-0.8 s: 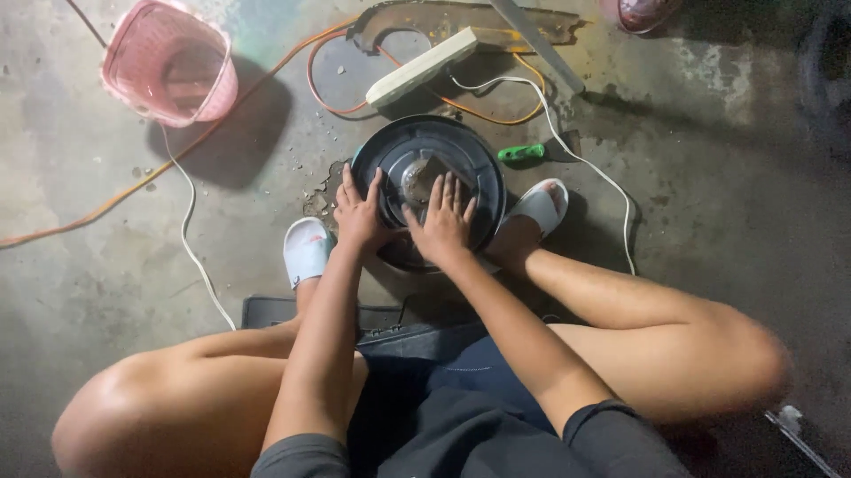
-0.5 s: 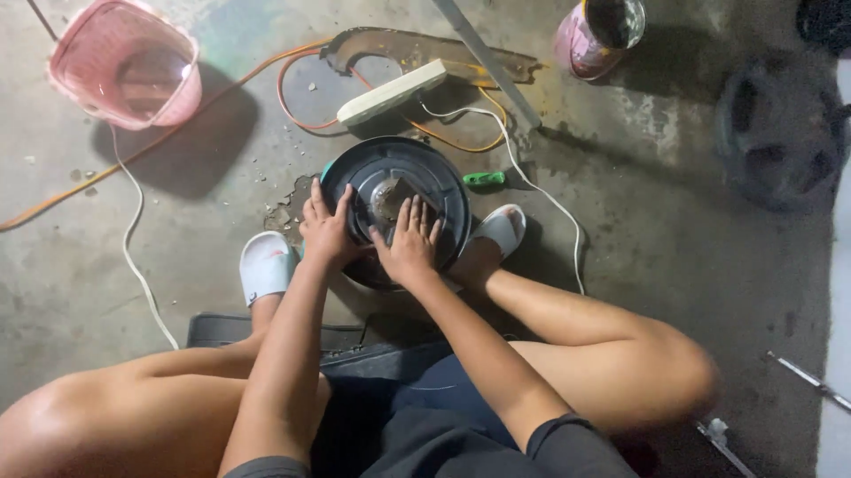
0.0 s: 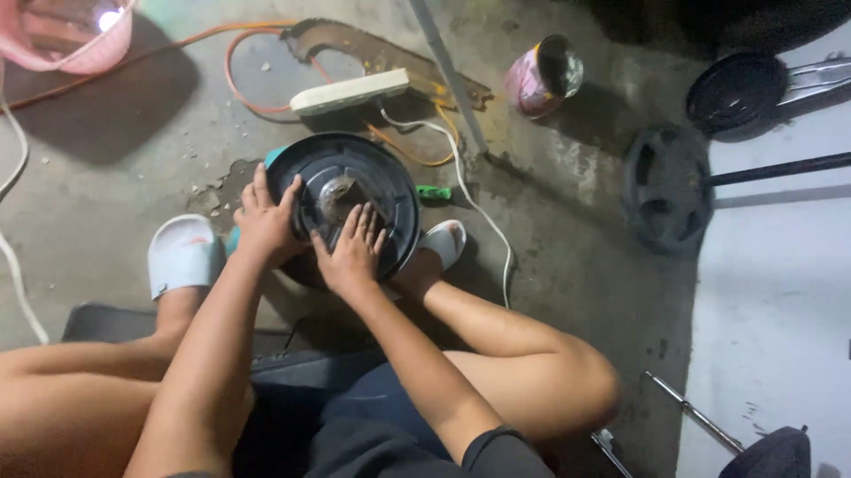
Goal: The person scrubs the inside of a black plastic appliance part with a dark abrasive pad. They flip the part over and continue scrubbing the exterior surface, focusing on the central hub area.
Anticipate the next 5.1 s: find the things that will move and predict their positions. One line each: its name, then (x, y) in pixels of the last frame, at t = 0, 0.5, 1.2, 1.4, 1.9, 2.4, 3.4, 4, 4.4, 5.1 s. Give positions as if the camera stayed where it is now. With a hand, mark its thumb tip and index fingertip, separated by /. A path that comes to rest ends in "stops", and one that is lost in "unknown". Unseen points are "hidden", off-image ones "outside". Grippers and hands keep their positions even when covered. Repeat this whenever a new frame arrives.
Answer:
dark abrasive pad: (356, 211) (350, 196) (345, 200) (340, 199) (338, 205) (344, 202) (338, 212) (347, 198) stops
left hand: (311, 247)/(296, 177) (313, 244)/(291, 174) (300, 243)/(293, 172) (299, 248)/(290, 177) (298, 235)/(293, 170) (296, 237)/(296, 173) (295, 238)/(294, 176) (299, 235)/(296, 172) stops
right hand: (313, 234)/(359, 208) (311, 223)/(354, 195) (307, 228)/(343, 196) (308, 226)/(340, 196) (300, 235)/(336, 202) (307, 227)/(342, 199) (300, 238)/(337, 209) (310, 224)/(344, 198) stops

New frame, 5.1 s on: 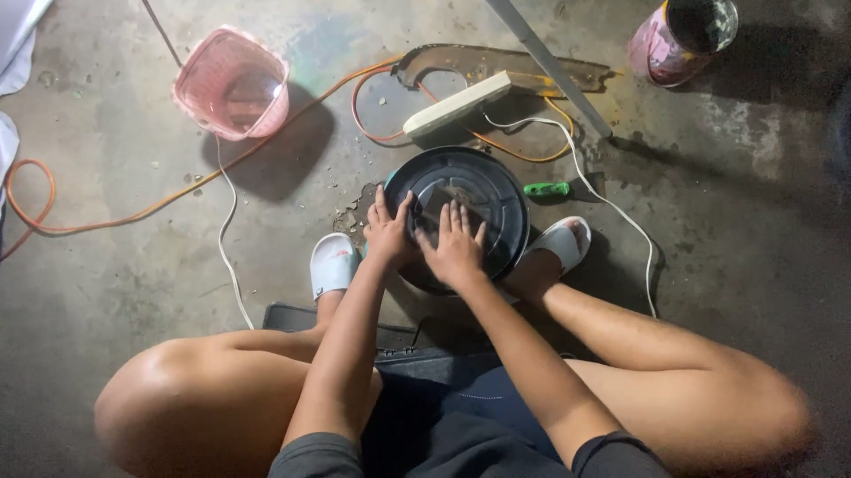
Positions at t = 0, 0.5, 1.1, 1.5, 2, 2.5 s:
left hand: (418, 245)/(409, 194) (419, 218)/(413, 190) (414, 217)/(407, 196) (417, 215)/(409, 195) (424, 221)/(416, 197) (410, 229)/(402, 206)
right hand: (418, 233)/(446, 207) (415, 240)/(447, 215) (422, 240)/(448, 206) (424, 245)/(450, 210) (425, 252)/(451, 216) (453, 229)/(451, 195)

